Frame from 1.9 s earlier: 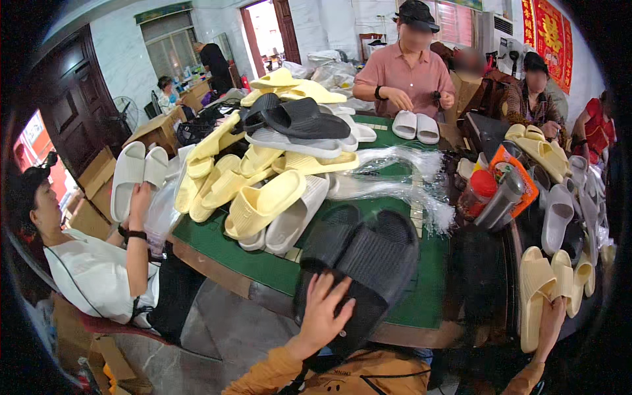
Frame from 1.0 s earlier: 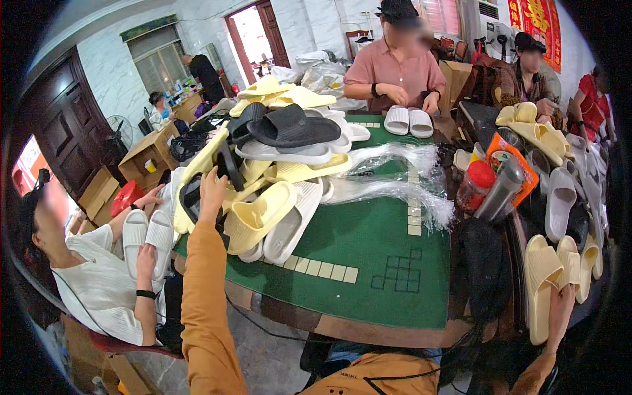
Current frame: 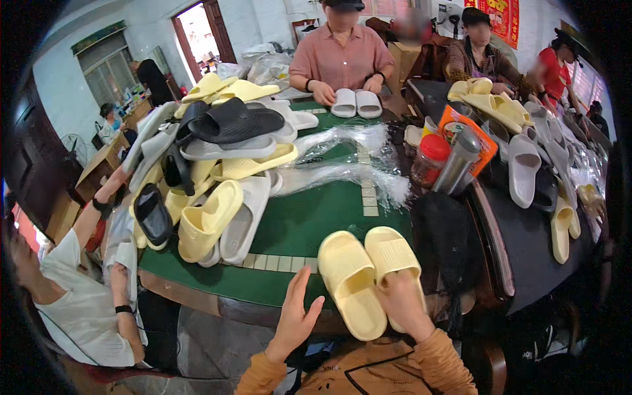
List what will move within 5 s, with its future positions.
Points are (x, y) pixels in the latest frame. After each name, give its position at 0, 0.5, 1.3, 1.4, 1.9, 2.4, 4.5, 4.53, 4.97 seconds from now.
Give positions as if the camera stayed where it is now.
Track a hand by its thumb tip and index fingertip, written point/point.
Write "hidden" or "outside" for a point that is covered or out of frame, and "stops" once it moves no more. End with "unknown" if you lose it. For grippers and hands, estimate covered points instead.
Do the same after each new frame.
pale yellow slipper with size sticker: (395, 272) (391, 278) (393, 281) stops
left hand: (321, 299)/(306, 269) (340, 315)/(324, 280) (328, 309)/(327, 273) stops
right hand: (377, 288)/(386, 279) (442, 272)/(442, 259) (411, 292)/(419, 278) (412, 292)/(421, 283) (434, 280)/(437, 270) (506, 239)/(505, 230) (393, 205)/(393, 195) (393, 205)/(394, 195) (397, 209)/(404, 197)

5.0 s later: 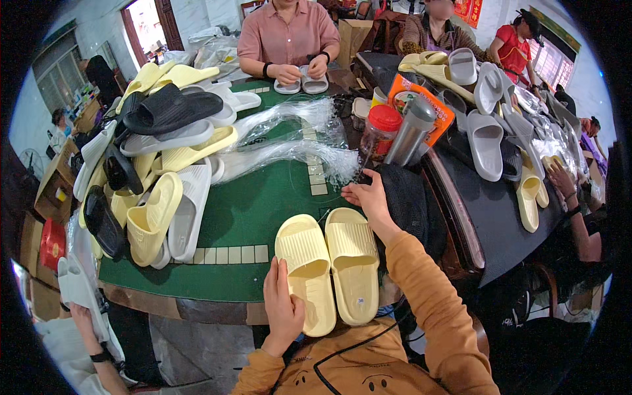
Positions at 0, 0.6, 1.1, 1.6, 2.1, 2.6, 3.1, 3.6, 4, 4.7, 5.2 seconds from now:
thin clear plastic tag fastener: hidden hidden hidden hidden (346, 178) (392, 189) (391, 258) (340, 281) (328, 335) (335, 315) (341, 307)
left hand: (292, 297)/(282, 261) (291, 297)/(281, 261) (293, 297)/(283, 261) (294, 298)/(283, 261) (293, 298)/(283, 261) (291, 296)/(279, 263) (327, 304)/(327, 281) (311, 303)/(312, 299) (326, 326)/(328, 322) (328, 331)/(346, 331) (315, 315)/(326, 307)
right hand: (353, 184)/(360, 171) (353, 190)/(350, 186) (363, 191)/(361, 190) (358, 182)/(356, 185) (354, 183)/(353, 182) (377, 203)/(372, 204) (367, 279)/(357, 277) (388, 266)/(381, 259) (376, 296)/(363, 280) (337, 311)/(333, 306) (358, 283)/(359, 281)

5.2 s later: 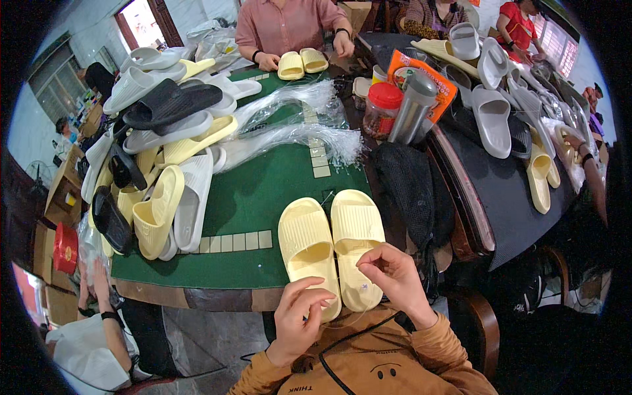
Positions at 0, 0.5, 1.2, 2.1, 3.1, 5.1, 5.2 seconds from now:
thin clear plastic tag fastener: (344, 292) (333, 333) (333, 271) hidden hidden hidden hidden
left hand: (318, 301)/(328, 292) (298, 315)/(298, 299) (316, 298)/(304, 273) (346, 273)/(326, 251) (357, 281)/(332, 247) (344, 254)/(331, 246) (344, 254)/(331, 246)
right hand: (361, 267)/(361, 265) (364, 291)/(360, 285) (366, 279)/(363, 272) (333, 257)/(341, 238) (335, 258)/(343, 242) (345, 188)/(339, 178) (343, 190)/(336, 180)

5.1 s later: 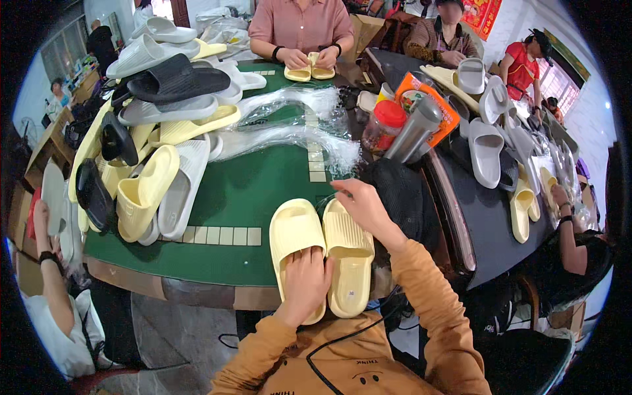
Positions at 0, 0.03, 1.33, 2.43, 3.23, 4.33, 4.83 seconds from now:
left hand: (331, 260)/(319, 251) (332, 260)/(319, 251) (296, 216)/(298, 203) (313, 207)/(314, 204) (312, 206)/(312, 200) (310, 202)/(309, 189) (311, 201)/(310, 196)
right hand: (340, 196)/(335, 185) (337, 197)/(332, 186) (323, 205)/(318, 201) (325, 202)/(326, 182) (329, 202)/(327, 189) (325, 204)/(321, 196) (329, 201)/(325, 199)

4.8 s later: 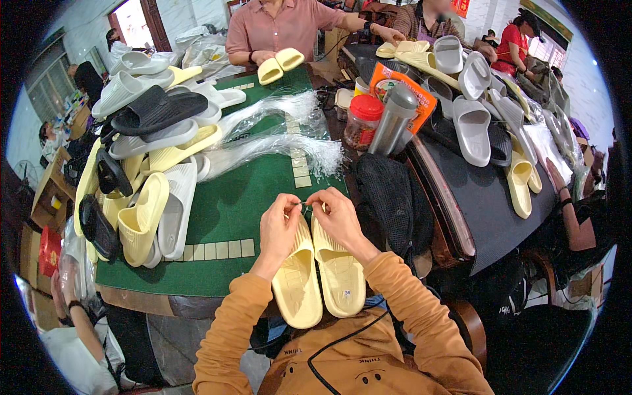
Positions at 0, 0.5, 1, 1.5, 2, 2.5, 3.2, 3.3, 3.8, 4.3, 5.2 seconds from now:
right hand: (316, 204)/(312, 203) (316, 206)/(313, 203) (313, 208)/(310, 205) (311, 211)/(310, 205) (308, 208)/(308, 204) (311, 207)/(311, 204) (310, 207)/(311, 203) (310, 207)/(311, 203) (309, 207)/(310, 203) (310, 207)/(310, 203) (430, 154)/(425, 153)

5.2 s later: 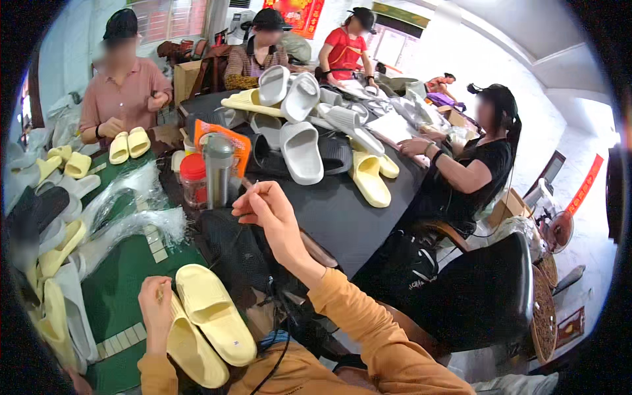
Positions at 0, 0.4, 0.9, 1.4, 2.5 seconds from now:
right hand: (250, 196)/(246, 196) (194, 208)/(194, 194) (334, 164)/(328, 155) (413, 185)/(409, 183) (409, 190)/(404, 190)

